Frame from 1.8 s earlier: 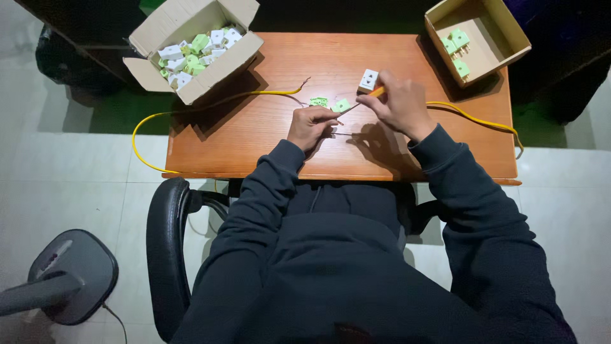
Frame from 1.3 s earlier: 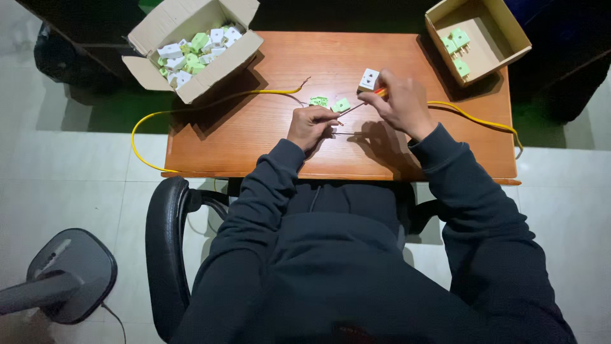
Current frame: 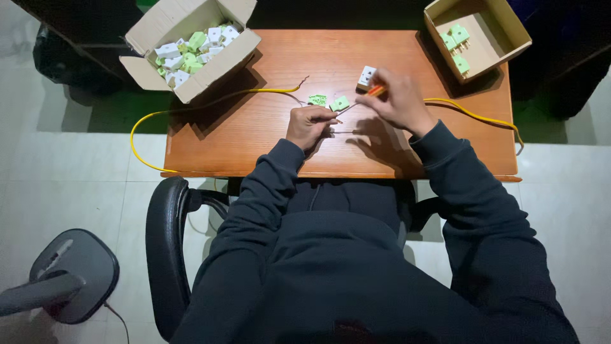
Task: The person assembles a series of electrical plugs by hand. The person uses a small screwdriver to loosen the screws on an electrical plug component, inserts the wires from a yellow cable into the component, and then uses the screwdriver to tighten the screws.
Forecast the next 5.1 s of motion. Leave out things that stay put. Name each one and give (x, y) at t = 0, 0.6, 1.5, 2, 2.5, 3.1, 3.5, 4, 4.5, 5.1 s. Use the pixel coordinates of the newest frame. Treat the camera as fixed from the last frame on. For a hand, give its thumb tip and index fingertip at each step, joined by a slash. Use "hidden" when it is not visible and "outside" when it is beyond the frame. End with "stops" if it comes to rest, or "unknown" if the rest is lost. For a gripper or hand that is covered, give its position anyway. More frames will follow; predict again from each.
yellow-handled screwdriver: (368, 95) (363, 94) (344, 84) (322, 80) stops
small metal plug pin: (337, 120) (334, 117) (320, 115) (320, 115) (320, 115) (320, 115) (320, 115) (318, 116) (330, 103) (330, 104)
left hand: (339, 120)/(338, 112) (336, 118)/(333, 113) (323, 105)/(320, 95) (322, 104)/(316, 94) (315, 106)/(316, 92) (315, 106)/(317, 94) (308, 117)/(314, 109) (313, 119)/(313, 115) (315, 116)/(312, 104) (315, 112)/(314, 103)
right hand: (360, 100)/(371, 88) (356, 104)/(366, 85) (346, 88)/(357, 93) (336, 93)/(331, 98) (331, 93)/(326, 100) (326, 96)/(335, 103) (331, 88)/(331, 94) (319, 118)/(327, 117) (334, 95)/(340, 97) (329, 97)/(339, 102)

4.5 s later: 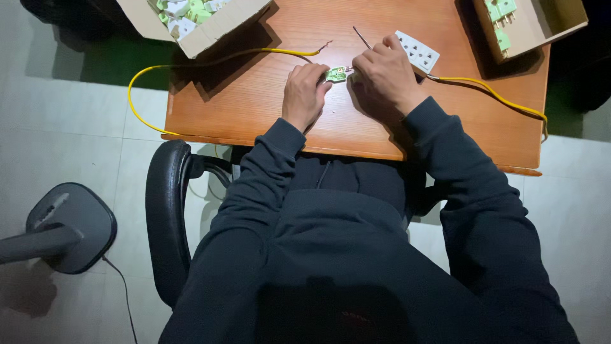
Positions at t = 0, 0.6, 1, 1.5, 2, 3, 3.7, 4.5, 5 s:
green plug cover half: hidden hidden hidden (364, 81) (360, 80) (333, 71) (333, 72) (335, 66) (333, 64)
left hand: (330, 85)/(329, 70) (330, 80)/(330, 70) (329, 80)/(330, 70) (329, 90)/(335, 77) (338, 105)/(333, 102) (331, 80)/(327, 64) (331, 79)/(331, 70) (336, 77)/(334, 72) (335, 73)/(331, 71)
right hand: (354, 62)/(360, 66) (348, 64)/(359, 70) (346, 71)/(344, 75) (384, 78)/(372, 72) (367, 81)/(366, 75) (343, 76)/(343, 68) (338, 75)/(338, 67) (341, 67)/(333, 40) (332, 104)/(331, 96)

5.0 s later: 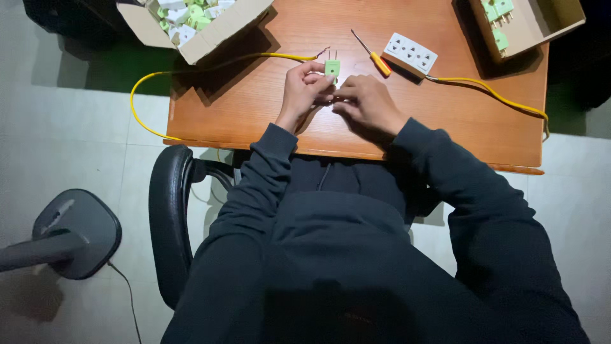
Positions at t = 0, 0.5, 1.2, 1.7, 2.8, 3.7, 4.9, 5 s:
yellow-handled screwdriver: (372, 55) (372, 55) (372, 55) (372, 55) (376, 50) (350, 87) (360, 78) (362, 79)
right hand: (331, 107)/(331, 99) (328, 108)/(331, 105) (342, 71)/(339, 72) (338, 74)/(335, 70) (380, 49)/(375, 44) (358, 84)/(353, 86) (347, 81)/(362, 71) (349, 81)/(368, 77)

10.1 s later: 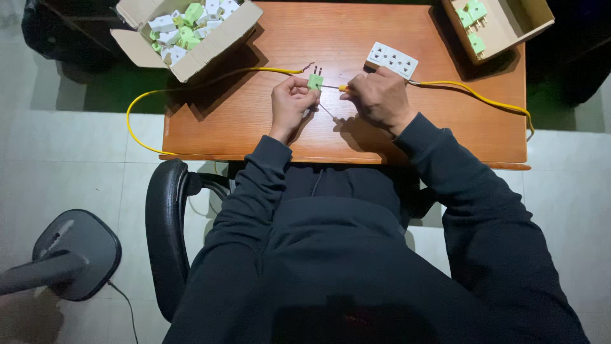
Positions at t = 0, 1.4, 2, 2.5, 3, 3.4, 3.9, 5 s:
yellow-handled screwdriver: (344, 88) (335, 27) (334, 34) (334, 34) (334, 34) (334, 34) (334, 34) (323, 40)
green plug base half: (315, 82) (328, 91) (324, 92) hidden hidden hidden hidden hidden
green plug cover half: (315, 82) (328, 91) (324, 92) hidden hidden hidden hidden hidden
left hand: (318, 91)/(313, 85) (323, 95)/(329, 82) (327, 97)/(321, 87) (324, 93)/(321, 75) (322, 93)/(320, 73) (317, 93)/(317, 76) (201, 25)/(201, 12) (209, 8)/outside
right hand: (339, 93)/(353, 89) (347, 33)/(346, 26) (340, 97)/(336, 91) unknown

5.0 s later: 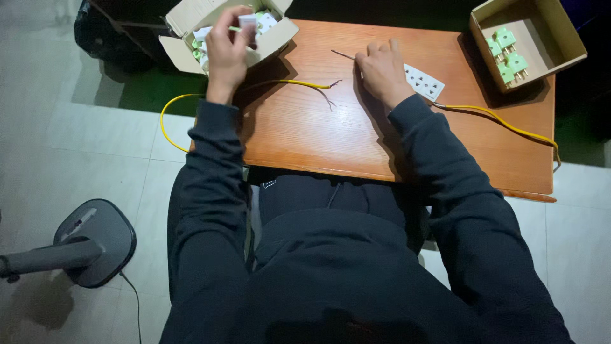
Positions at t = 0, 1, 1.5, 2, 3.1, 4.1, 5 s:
yellow-handled screwdriver: (353, 58) (380, 96) (380, 93) (383, 91) (388, 107) (384, 108) (386, 104)
white plug: (247, 22) (361, 106) (360, 104) (361, 110) (354, 97) (359, 103) (358, 101)
left hand: (251, 23)/(254, 15) (366, 116)/(366, 104) (363, 115)/(361, 96) (364, 116)/(364, 108) (356, 107)/(349, 101) (358, 112)/(355, 105) (359, 110)/(355, 105)
right hand: (368, 64)/(365, 63) (369, 102)/(372, 92) (369, 103)/(369, 94) (367, 105)/(368, 102) (391, 110)/(388, 108) (387, 108)/(390, 104) (391, 103)/(391, 104)

